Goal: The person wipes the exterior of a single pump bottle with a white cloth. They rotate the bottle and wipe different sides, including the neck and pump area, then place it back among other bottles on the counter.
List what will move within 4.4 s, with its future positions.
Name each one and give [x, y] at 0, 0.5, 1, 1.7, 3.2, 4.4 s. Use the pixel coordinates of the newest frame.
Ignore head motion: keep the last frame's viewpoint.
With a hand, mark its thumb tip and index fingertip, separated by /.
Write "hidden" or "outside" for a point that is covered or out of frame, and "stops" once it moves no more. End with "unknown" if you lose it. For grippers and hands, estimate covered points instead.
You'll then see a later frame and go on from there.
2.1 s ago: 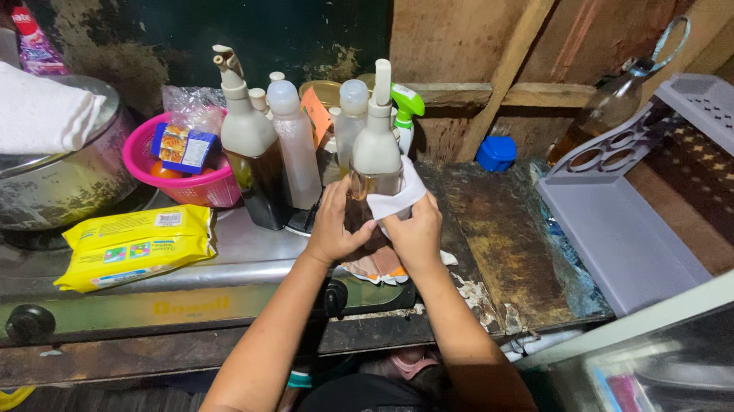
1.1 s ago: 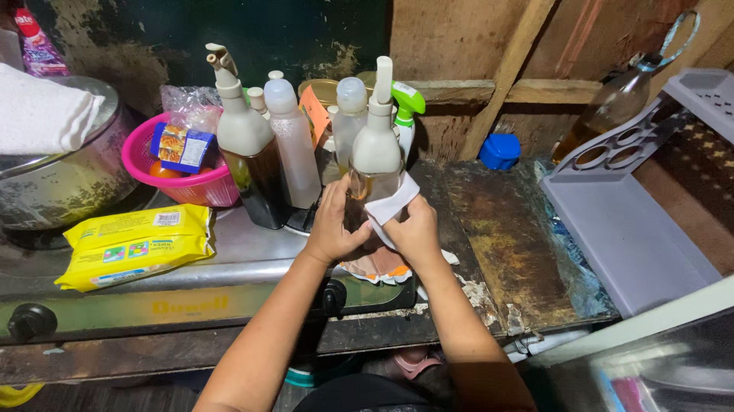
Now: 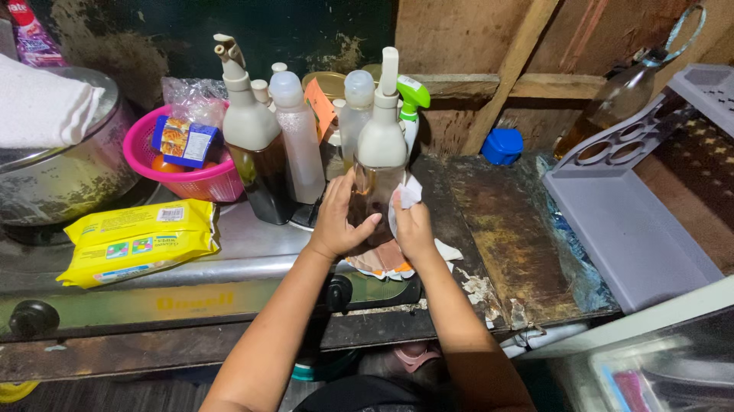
white wiping cloth: [405, 199] [405, 165] [411, 136] [412, 162] [391, 182] [382, 194]
left hand: [378, 217]/[356, 165] [379, 218]/[356, 166] [379, 220]/[358, 166] [378, 218]/[356, 165] [361, 209]/[358, 168] [365, 211]/[358, 200]
right hand: [396, 194]/[389, 201] [383, 172]/[406, 129] [401, 137]/[399, 114] [392, 166]/[387, 153] [363, 200]/[407, 160] [383, 211]/[386, 167]

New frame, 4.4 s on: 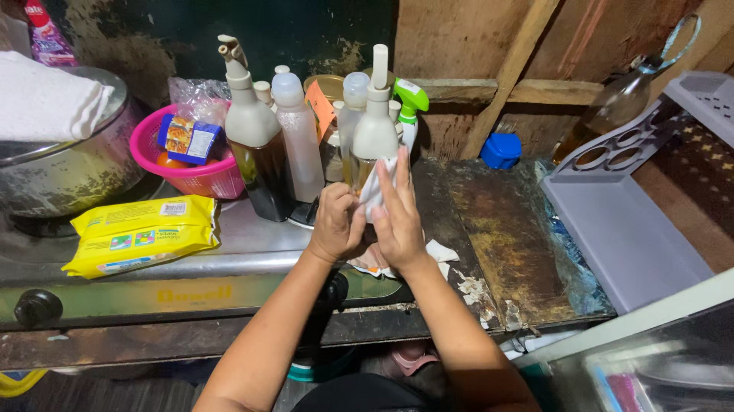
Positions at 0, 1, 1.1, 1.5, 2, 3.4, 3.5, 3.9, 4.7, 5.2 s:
white wiping cloth: [377, 189] [372, 180] [374, 179] [379, 189] [378, 196] [358, 200] [356, 195] [340, 175] [358, 163] [361, 180]
left hand: [362, 208]/[355, 196] [373, 210]/[349, 170] [367, 208]/[342, 168] [368, 207]/[351, 170] [372, 211]/[350, 166] [363, 202]/[358, 175] [362, 197]/[357, 172] [348, 165]/[349, 154] [353, 167]/[358, 148] [356, 177]/[365, 163]
right hand: [377, 206]/[381, 163] [385, 197]/[394, 162] [394, 194]/[405, 159] [414, 196]/[406, 177] [402, 198]/[390, 181] [390, 200]/[392, 174] [391, 201]/[392, 174] [380, 207]/[403, 175] [367, 217]/[392, 181] [367, 216]/[394, 180]

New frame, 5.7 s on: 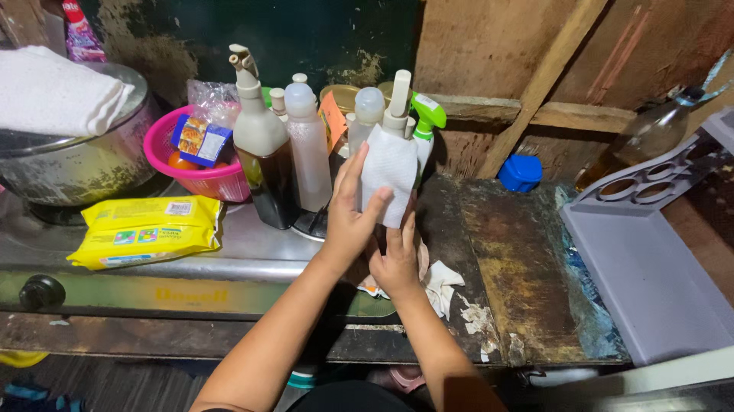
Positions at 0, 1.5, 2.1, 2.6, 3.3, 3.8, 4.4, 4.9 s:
white wiping cloth: [389, 172] [400, 164] [394, 163] [398, 154] [371, 159] [367, 190] [370, 218] [373, 221]
left hand: [390, 190]/[364, 145] [393, 187]/[396, 152] [392, 182]/[370, 139] [404, 189]/[400, 148] [360, 154]/[381, 142] [357, 186]/[371, 164] [380, 229]/[357, 184] [383, 235]/[368, 193]
right hand: [370, 238]/[393, 200] [366, 242]/[391, 206] [362, 240]/[394, 202] [354, 245]/[399, 201] [362, 243]/[391, 208] [367, 240]/[390, 208] [384, 244]/[402, 206] [386, 249]/[408, 206]

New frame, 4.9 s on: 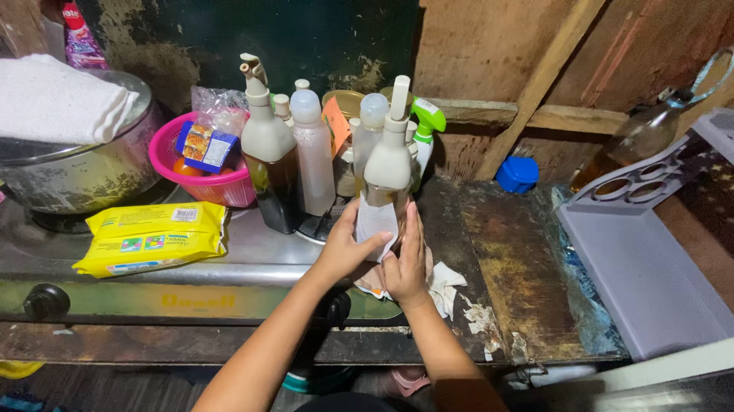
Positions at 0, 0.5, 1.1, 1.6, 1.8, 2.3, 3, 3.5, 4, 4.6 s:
left hand: [388, 237]/[371, 196] [393, 224]/[369, 176] [389, 245]/[374, 197] [393, 230]/[372, 183] [394, 220]/[370, 178] [387, 232]/[365, 190] [367, 228]/[357, 190] [351, 218]/[357, 192] [362, 215]/[354, 198] [367, 234]/[358, 189]
right hand: [391, 251]/[412, 208] [388, 253]/[412, 207] [389, 252]/[414, 207] [387, 252]/[413, 207] [387, 253]/[413, 207] [388, 251]/[412, 209] [392, 241]/[378, 227] [392, 249]/[405, 219] [403, 234]/[405, 227] [373, 231]/[407, 196]

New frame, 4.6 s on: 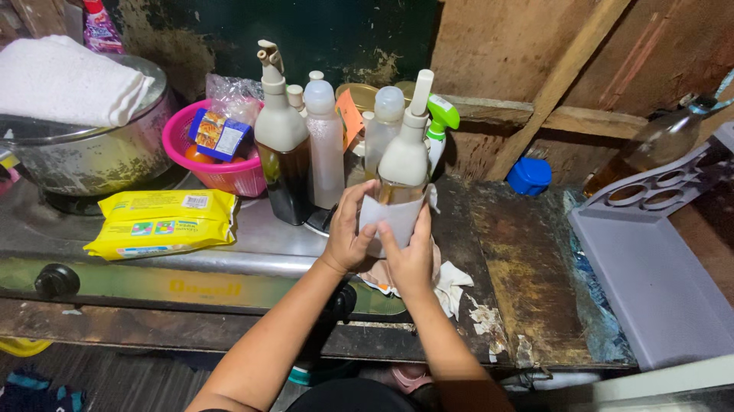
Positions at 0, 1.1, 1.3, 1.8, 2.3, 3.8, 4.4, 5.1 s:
white wiping cloth: [391, 219] [391, 220] [388, 227] [390, 230] [410, 208] [422, 197] [413, 221] [425, 209]
left hand: [376, 227]/[367, 182] [375, 222]/[366, 179] [376, 222]/[366, 178] [376, 221]/[367, 179] [376, 223]/[368, 179] [364, 208]/[363, 184] [382, 230]/[361, 184] [385, 224]/[361, 177]
right hand: [381, 225]/[417, 191] [381, 222]/[407, 189] [374, 231]/[406, 196] [376, 227]/[404, 194] [412, 208]/[394, 196] [411, 196]/[402, 180] [404, 227]/[422, 203] [420, 212]/[401, 237]

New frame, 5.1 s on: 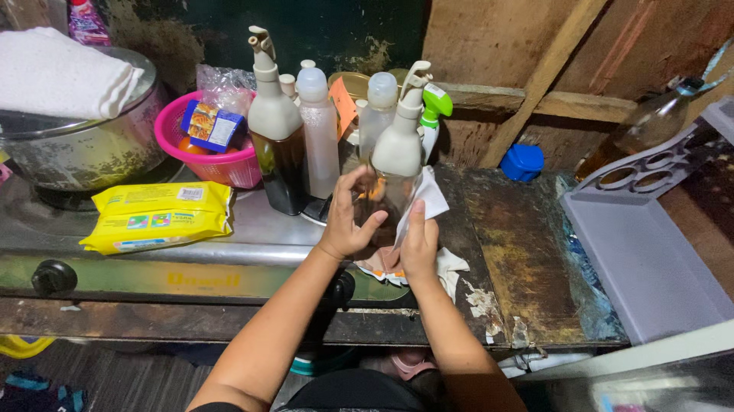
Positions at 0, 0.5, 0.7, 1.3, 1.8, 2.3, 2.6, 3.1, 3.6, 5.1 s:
white wiping cloth: [424, 199] [413, 201] [395, 217] [398, 248] [407, 220] [417, 204] [396, 226] [399, 203] [399, 164] [379, 156]
left hand: [386, 213]/[361, 167] [386, 216]/[369, 175] [382, 213]/[368, 173] [374, 204]/[367, 170] [368, 202]/[365, 172] [375, 202]/[366, 171] [376, 205]/[366, 171] [372, 206]/[365, 171] [376, 213]/[368, 172] [385, 223]/[360, 172]
right hand: [420, 201]/[400, 227] [402, 204]/[395, 194] [388, 216]/[397, 192] [387, 248]/[397, 221] [398, 223]/[396, 220] [409, 204]/[401, 212] [392, 226]/[393, 206] [389, 207]/[404, 175] [403, 153]/[406, 133] [377, 138]/[391, 128]

